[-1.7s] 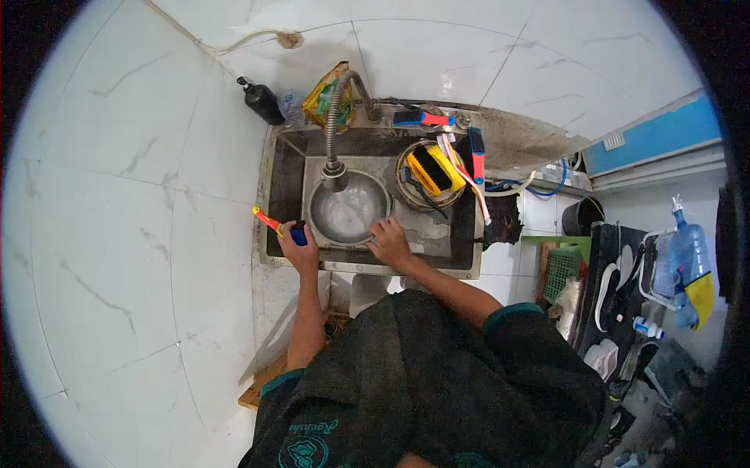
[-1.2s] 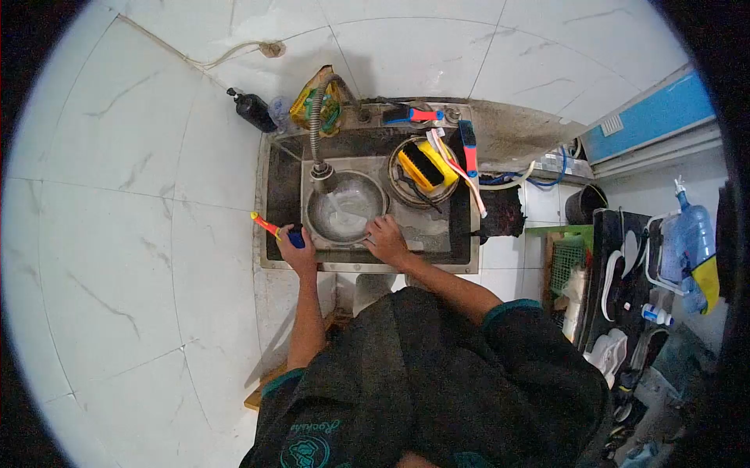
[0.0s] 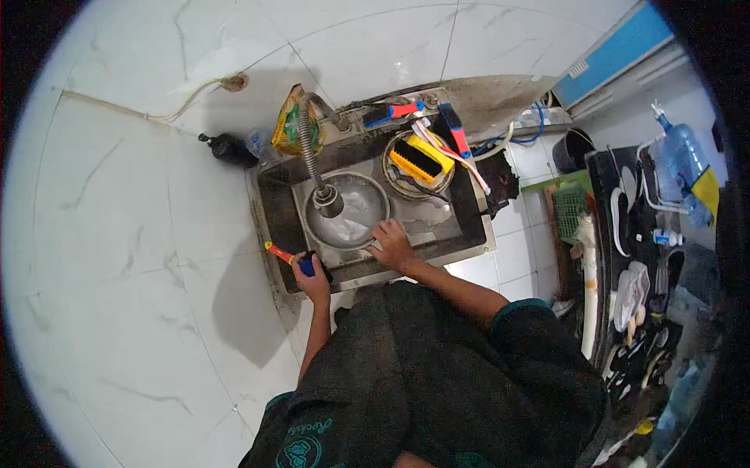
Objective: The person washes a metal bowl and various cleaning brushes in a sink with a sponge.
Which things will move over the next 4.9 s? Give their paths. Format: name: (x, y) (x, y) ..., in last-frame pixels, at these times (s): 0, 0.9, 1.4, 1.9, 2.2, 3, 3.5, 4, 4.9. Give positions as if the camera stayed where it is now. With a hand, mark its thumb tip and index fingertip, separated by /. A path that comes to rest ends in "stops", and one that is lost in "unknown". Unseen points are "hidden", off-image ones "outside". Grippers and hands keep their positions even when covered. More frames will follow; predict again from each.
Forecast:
stainless steel bowl: (347, 211) (380, 232) (344, 218) (350, 218) (348, 215) (334, 214) (344, 219) (341, 217) (347, 213)
red and yellow handled brush: (280, 253) (265, 233) (263, 234) (299, 232) (303, 230) (288, 238) (288, 235) (288, 234) (267, 227)
small blue brush: (307, 266) (291, 248) (287, 250) (308, 245) (316, 255) (311, 257) (309, 250) (307, 249) (281, 246)
yellow brush with black bristles: (415, 160) (415, 160) (415, 160) (415, 160) (415, 160) (415, 160) (415, 169) (423, 199) (424, 198)
yellow scrub brush with pale bristles: (432, 150) (432, 150) (432, 150) (432, 150) (432, 150) (432, 150) (431, 158) (434, 183) (434, 183)
round metal pot with lid: (418, 167) (418, 167) (418, 167) (418, 167) (418, 167) (417, 167) (418, 175) (424, 201) (424, 201)
bunch of toothbrushes: (443, 146) (443, 146) (443, 146) (443, 146) (443, 146) (443, 146) (443, 153) (446, 176) (447, 176)
left hand: (313, 256)/(304, 254) (297, 238)/(289, 236) (294, 239)/(287, 237) (312, 235)/(315, 235) (306, 231)/(320, 232) (308, 236)/(305, 233) (313, 235)/(308, 233) (311, 233)/(308, 231) (292, 239)/(286, 237)
right hand: (368, 249)/(374, 233) (375, 250)/(392, 242) (359, 258)/(366, 244) (362, 257)/(368, 246) (360, 255)/(366, 244) (408, 201)/(409, 193) (414, 206)/(414, 200) (425, 236)/(425, 228) (367, 222)/(360, 227)

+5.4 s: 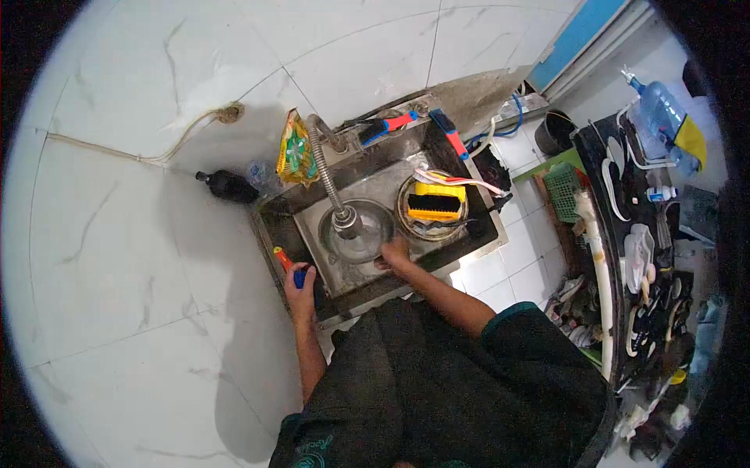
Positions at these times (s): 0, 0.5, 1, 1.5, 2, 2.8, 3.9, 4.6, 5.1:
stainless steel bowl: (357, 232) (357, 243) (358, 237) (357, 241) (358, 241) (368, 219) (357, 249) stops
small blue brush: (300, 277) (305, 279) (306, 281) (306, 284) (306, 283) (306, 281) (315, 267) stops
yellow brush with black bristles: (434, 207) (434, 207) (434, 207) (434, 207) (434, 207) (434, 207) (434, 207) (432, 196) (420, 171)
yellow scrub brush with pale bristles: (441, 191) (441, 191) (441, 191) (441, 191) (441, 191) (441, 191) (441, 191) (438, 179) (426, 154)
round metal pot with lid: (432, 209) (432, 209) (432, 209) (432, 209) (432, 209) (432, 209) (432, 209) (431, 198) (421, 177)
bunch of toothbrushes: (451, 181) (451, 181) (451, 181) (451, 181) (451, 181) (451, 181) (451, 181) (446, 168) (435, 146)
left hand: (310, 268)/(304, 267) (315, 268)/(311, 268) (313, 273)/(307, 271) (316, 276)/(313, 274) (316, 276)/(311, 274) (317, 274)/(312, 271) (333, 265)/(312, 259) stops
right hand: (382, 244)/(386, 237) (383, 256)/(397, 231) (385, 250)/(398, 225) (385, 252)/(392, 230) (384, 256)/(397, 233) (380, 232)/(374, 237) (387, 261)/(395, 235) (430, 222)/(429, 213) (419, 212)/(418, 208)

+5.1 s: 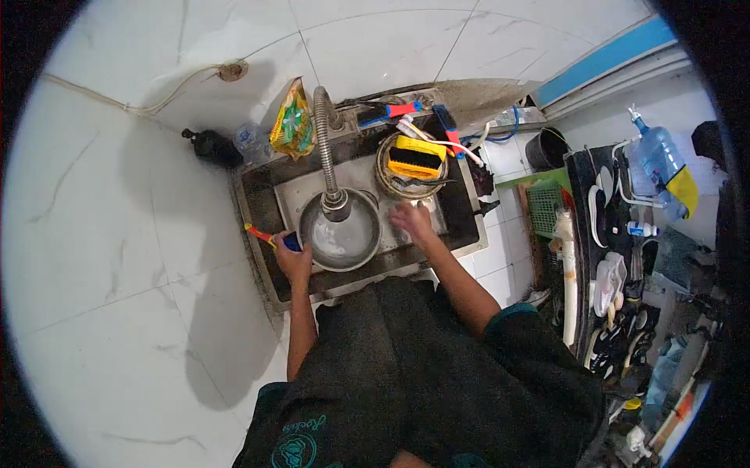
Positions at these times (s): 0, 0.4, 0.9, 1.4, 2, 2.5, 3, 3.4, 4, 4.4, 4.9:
stainless steel bowl: (340, 229) (350, 223) (349, 216) (352, 224) (353, 223) (353, 248) (319, 262) (295, 282) (299, 289) (302, 289) (307, 291)
red and yellow handled brush: (259, 234) (269, 230) (275, 256) (292, 260) (289, 272) (276, 287) (245, 293) (238, 319) (242, 328) (246, 335) (249, 336)
small blue brush: (292, 241) (302, 237) (306, 260) (324, 263) (324, 277) (310, 283) hidden hidden hidden hidden hidden
left hand: (306, 243)/(289, 233) (316, 234)/(297, 228) (317, 252)/(303, 253) (333, 255)/(321, 256) (331, 266)/(320, 266) (324, 270)/(304, 279) (287, 283)/(269, 280) (279, 259)/(258, 263) (273, 314)/(256, 315) (279, 316)/(262, 319) (277, 324)/(261, 322)
right hand: (404, 202)/(403, 198) (373, 230)/(371, 223) (382, 217)/(380, 196) (383, 217)/(364, 208) (384, 223)/(375, 197) (389, 240)/(378, 215) (448, 194)/(441, 169) unknown

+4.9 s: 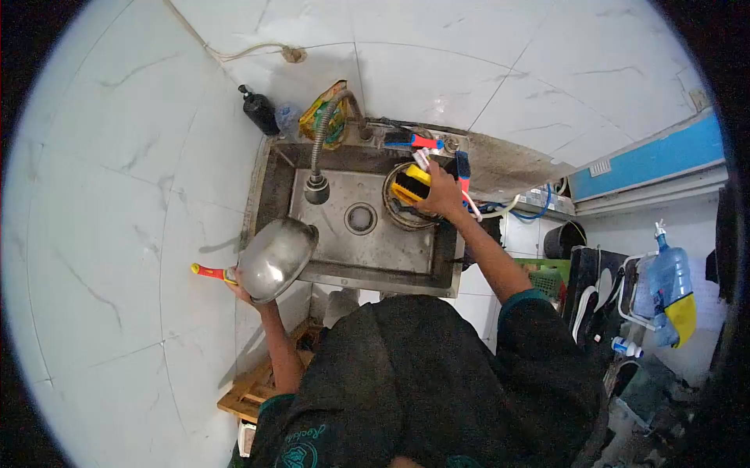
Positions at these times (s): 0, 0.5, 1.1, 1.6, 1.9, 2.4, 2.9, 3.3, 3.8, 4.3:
stainless steel bowl: (277, 260) (255, 253) (284, 259) (430, 224) (482, 246) (522, 254) (604, 236) (680, 165) (612, 137) (623, 108)
red and yellow handled brush: (211, 271) (180, 270) (190, 270) (228, 239) (266, 199) (278, 188) (291, 248) (309, 259) hidden hidden
small blue brush: hidden hidden hidden (272, 250) (292, 222) (300, 211) (307, 256) (324, 262) hidden hidden
left hand: (238, 272)/(227, 266) (213, 262)/(207, 259) (241, 259)/(228, 255) (283, 237)/(269, 236) (300, 212)/(292, 210) (301, 204)/(299, 202) (314, 243)/(306, 240) (328, 243)/(315, 243) (408, 192)/(389, 196) (429, 187)/(407, 194)
right hand: (418, 203)/(432, 164) (414, 202)/(427, 160) (330, 217)/(306, 225) (501, 221)/(470, 209) (545, 260)/(520, 241) (577, 274)/(554, 257) (631, 242)/(619, 238) (691, 192)/(688, 183) (633, 145)/(628, 151) (639, 129)/(631, 125)

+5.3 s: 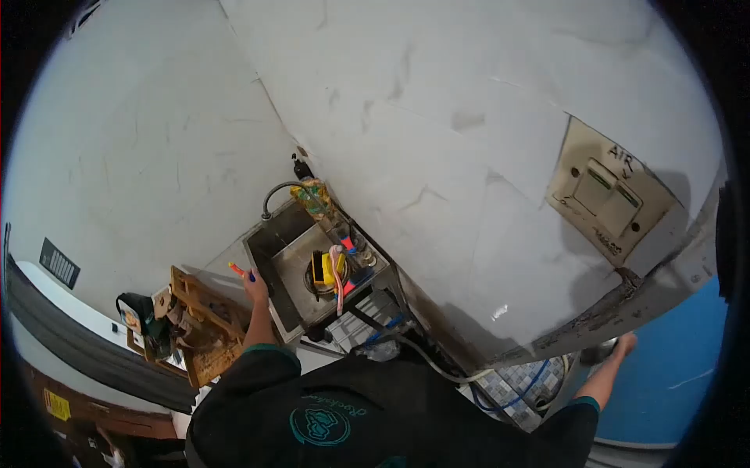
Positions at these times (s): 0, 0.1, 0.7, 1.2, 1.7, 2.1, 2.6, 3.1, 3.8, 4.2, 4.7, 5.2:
stainless steel bowl: (598, 351) (599, 351) (610, 349) (623, 358) (520, 417) (314, 347) (244, 273) (246, 287) (262, 284) (266, 285) stops
red and yellow handled brush: (238, 270) (239, 271) (242, 250) (254, 241) (255, 255) (236, 250) (249, 255) (242, 269) (257, 271) (260, 273) (266, 270) (262, 277)
small blue brush: (252, 276) (252, 277) (254, 260) (258, 260) (263, 272) (242, 274) (247, 285) (240, 291) (260, 292) stops
yellow brush with black bristles: (320, 268) (320, 268) (320, 268) (320, 268) (320, 268) (320, 268) (320, 268) (320, 268) (315, 269) (300, 260) (274, 283) (279, 286)
left hand: (253, 267)/(252, 269) (254, 267)/(254, 269) (257, 253)/(261, 254) (251, 247)/(259, 249) (255, 260)/(263, 261) (243, 264)/(246, 263) (252, 291)/(254, 277) (236, 303)/(243, 296) (247, 301)/(247, 291) (251, 301)/(250, 293) (255, 299)/(255, 291) (252, 304)/(251, 296)
right hand: (638, 329)/(631, 330) (641, 328)/(634, 323) (648, 322)/(640, 332) (651, 362)/(637, 369) (549, 423)/(549, 431) (308, 347)/(324, 348) (250, 307)/(249, 305) (254, 317)/(252, 312) (309, 266)/(317, 252) (293, 254)/(299, 243) (268, 267)/(272, 262) (317, 265)/(323, 256)

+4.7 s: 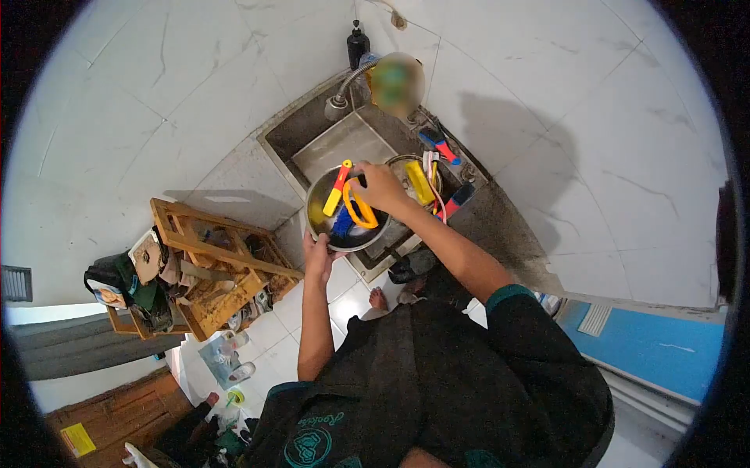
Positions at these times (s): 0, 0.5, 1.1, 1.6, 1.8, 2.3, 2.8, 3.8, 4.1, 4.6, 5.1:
stainless steel bowl: (348, 211) (339, 214) (330, 215) (322, 216) (315, 218) (310, 199) (308, 178) (333, 152) stops
red and yellow handled brush: (339, 186) (329, 195) (319, 197) (311, 199) (305, 199) (303, 180) (305, 160) (328, 142) (328, 147) (331, 140) (331, 140)
small blue brush: (343, 221) (336, 225) (328, 226) (321, 228) (314, 228) (304, 207) (300, 187) (331, 158) (329, 164) (329, 147) hidden
yellow brush with black bristles: (359, 206) (353, 206) (345, 207) (336, 208) (330, 209) (322, 191) (320, 175) (344, 151) (343, 156) (347, 134) hidden
yellow scrub brush with pale bristles: (418, 181) (411, 175) (397, 156) (360, 155) (347, 138) (358, 128) (368, 131) (381, 162) (368, 165) (348, 159) (341, 160)
left hand: (328, 234)/(320, 218) (321, 240)/(309, 226) (314, 243)/(303, 230) (307, 245)/(296, 231) (301, 247)/(289, 232) (287, 221)/(281, 208) (282, 196)/(279, 182) (318, 157)/(307, 160) (315, 156)/(312, 160) (341, 142)/(357, 151) (340, 146)/(341, 152)
right hand: (356, 185)/(361, 175) (412, 177)/(421, 165) (408, 153)/(406, 143) (364, 142)/(357, 151) (350, 126)/(342, 138) (351, 117)/(350, 126) (364, 119)/(362, 129) (380, 149)/(377, 152) (365, 150)/(374, 154) (396, 153)/(416, 141) unknown

